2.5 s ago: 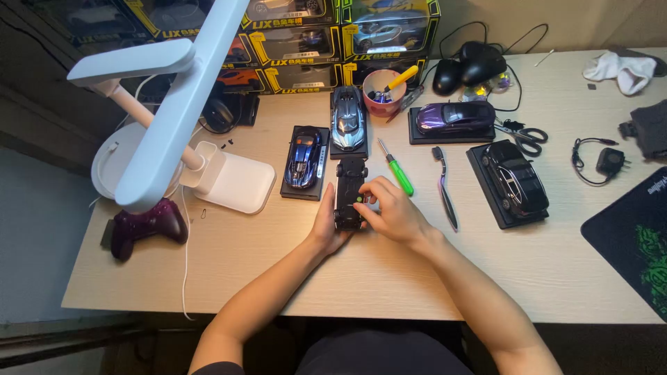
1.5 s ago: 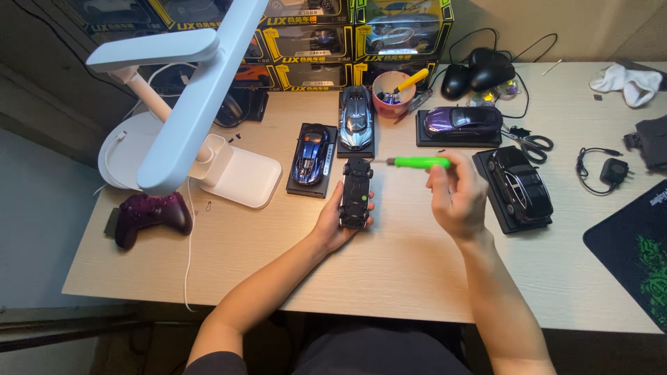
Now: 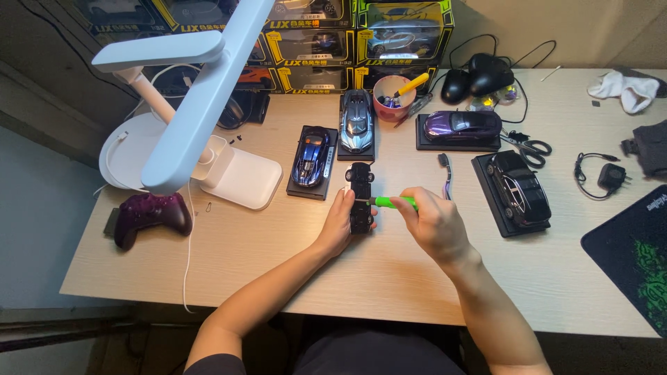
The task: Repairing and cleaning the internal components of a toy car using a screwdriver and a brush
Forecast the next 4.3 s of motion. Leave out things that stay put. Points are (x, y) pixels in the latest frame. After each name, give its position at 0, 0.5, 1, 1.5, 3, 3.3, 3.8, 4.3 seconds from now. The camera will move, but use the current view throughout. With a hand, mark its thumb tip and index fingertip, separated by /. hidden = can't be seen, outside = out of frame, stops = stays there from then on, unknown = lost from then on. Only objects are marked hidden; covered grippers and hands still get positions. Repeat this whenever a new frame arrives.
green-handled screwdriver: (390, 202) (393, 199) (377, 188) stops
right hand: (397, 196)/(402, 201) (403, 192)/(404, 194) (384, 186)/(377, 174) (379, 177)/(385, 175) (383, 181)/(390, 165) (378, 178)/(383, 165) (377, 173)/(390, 163) (376, 181)/(390, 164)

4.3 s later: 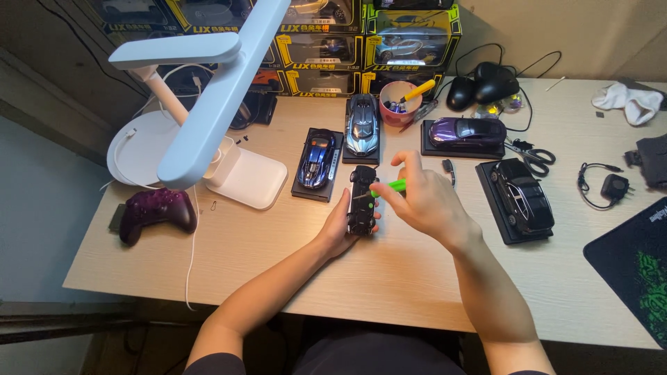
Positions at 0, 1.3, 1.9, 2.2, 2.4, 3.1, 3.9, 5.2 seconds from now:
green-handled screwdriver: (384, 189) (389, 206) (397, 205) (436, 188) (439, 189) (432, 189) (399, 182) (395, 188)
right hand: (382, 184)/(397, 167) (360, 201)/(364, 201) (368, 195)/(371, 194) (416, 182)/(418, 186) (416, 183)/(420, 188) (406, 186)/(414, 187) (404, 174)/(405, 176) (400, 185)/(402, 182)

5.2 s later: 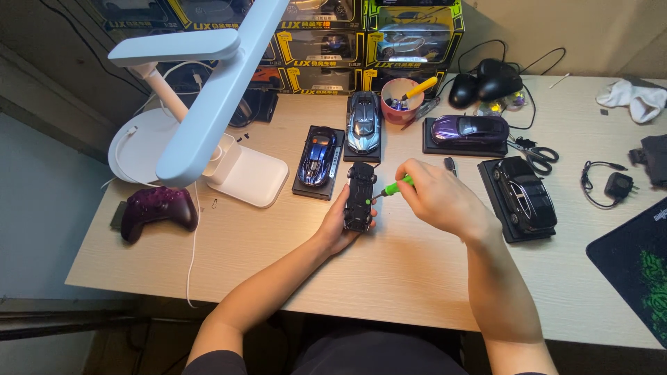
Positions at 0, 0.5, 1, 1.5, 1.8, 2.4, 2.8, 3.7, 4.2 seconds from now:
green-handled screwdriver: (396, 186) (399, 192) (397, 187) (401, 189) (403, 188) (402, 186) (399, 188) (419, 171) (406, 205)
right hand: (402, 183)/(403, 180) (387, 195)/(394, 166) (403, 176)/(406, 173) (395, 182)/(405, 161) (397, 187)/(410, 161) (393, 180)/(404, 162) (404, 177)/(406, 164) (427, 146)/(422, 153) (375, 197)/(378, 199)

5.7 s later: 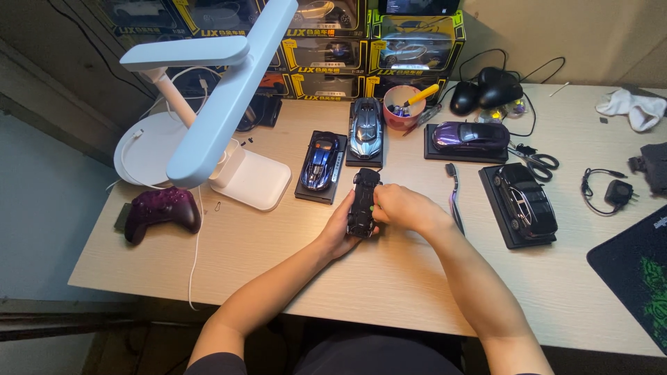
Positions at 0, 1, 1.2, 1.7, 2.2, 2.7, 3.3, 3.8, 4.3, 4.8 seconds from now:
green-handled screwdriver: (406, 209) (407, 211) (407, 211) (407, 209) (438, 197) (446, 212) (448, 207) (449, 196) (440, 172) (409, 163)
tiny black screw: hidden hidden hidden hidden (400, 226) (404, 230) (409, 230) (404, 192) stops
right hand: (372, 208)/(384, 208) (377, 209)/(387, 211) (378, 207)/(387, 209) (380, 204)/(383, 204) (407, 189)/(413, 193) (408, 232)/(413, 224) (410, 236)/(417, 222) (400, 195)/(413, 197) (413, 168)/(433, 178) (416, 161)/(420, 152)

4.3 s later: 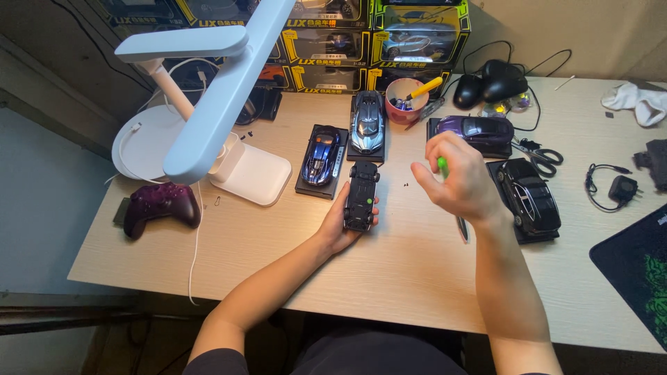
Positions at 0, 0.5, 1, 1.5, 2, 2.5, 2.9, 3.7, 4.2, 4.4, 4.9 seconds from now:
toy car with white body and black underside: (361, 197) (359, 197) (362, 206) (360, 209) (359, 208) (357, 207) (361, 212) (358, 211) (356, 209) stops
green-handled screwdriver: (444, 167) (412, 157) (403, 163) (403, 164) (399, 175) (396, 173) (404, 187) (406, 187) (398, 179) (397, 175) (392, 171)
left hand: (348, 183)/(372, 191) (351, 189)/(359, 186) (355, 196)/(366, 187) (348, 187)/(380, 193) (347, 188)/(362, 187) (344, 187)/(356, 174) (356, 194)/(358, 174) (352, 194)/(353, 172) (347, 189)/(350, 172) (345, 187)/(347, 169) (343, 184)/(346, 168)
right hand: (417, 163)/(437, 173) (419, 155)/(424, 146) (409, 159)/(416, 152) (410, 160)/(418, 154) (408, 176)/(419, 171) (402, 170)/(415, 172) (398, 176)/(418, 199) (407, 174)/(411, 211) (392, 181)/(388, 175) (392, 165)/(394, 173) (388, 173)/(391, 161)

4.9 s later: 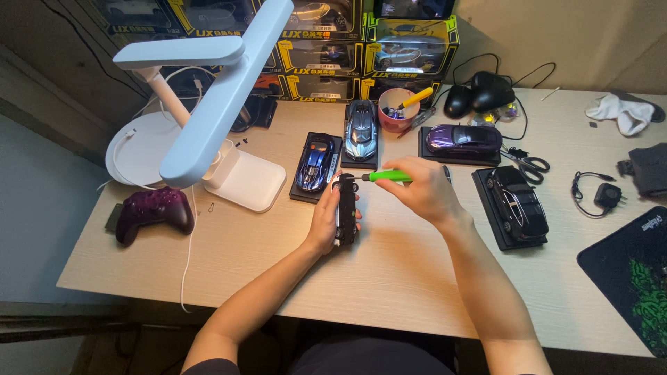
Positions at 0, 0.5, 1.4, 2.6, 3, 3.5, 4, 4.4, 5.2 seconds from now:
toy car with white body and black underside: (346, 210) (346, 209) (342, 207) (342, 206) (332, 198) (326, 195) (312, 194) (313, 195) (322, 194)
green-handled screwdriver: (384, 176) (385, 176) (386, 181) (394, 182) (393, 179) (376, 216) (367, 223) (361, 220) (358, 223)
left hand: (336, 189)/(339, 174) (338, 188)/(341, 172) (338, 187)/(339, 169) (341, 187)/(339, 169) (320, 177)/(332, 173) (313, 175)/(324, 169) (303, 187)/(286, 165) (301, 183)/(293, 163) (314, 171)/(323, 170)
right hand: (379, 178)/(383, 167) (386, 177)/(387, 172) (393, 172)/(400, 192) (398, 171)/(411, 200) (403, 183)/(407, 180) (380, 221)/(388, 222) (370, 228)/(380, 229) (361, 225)/(364, 220) (353, 226)/(360, 221)

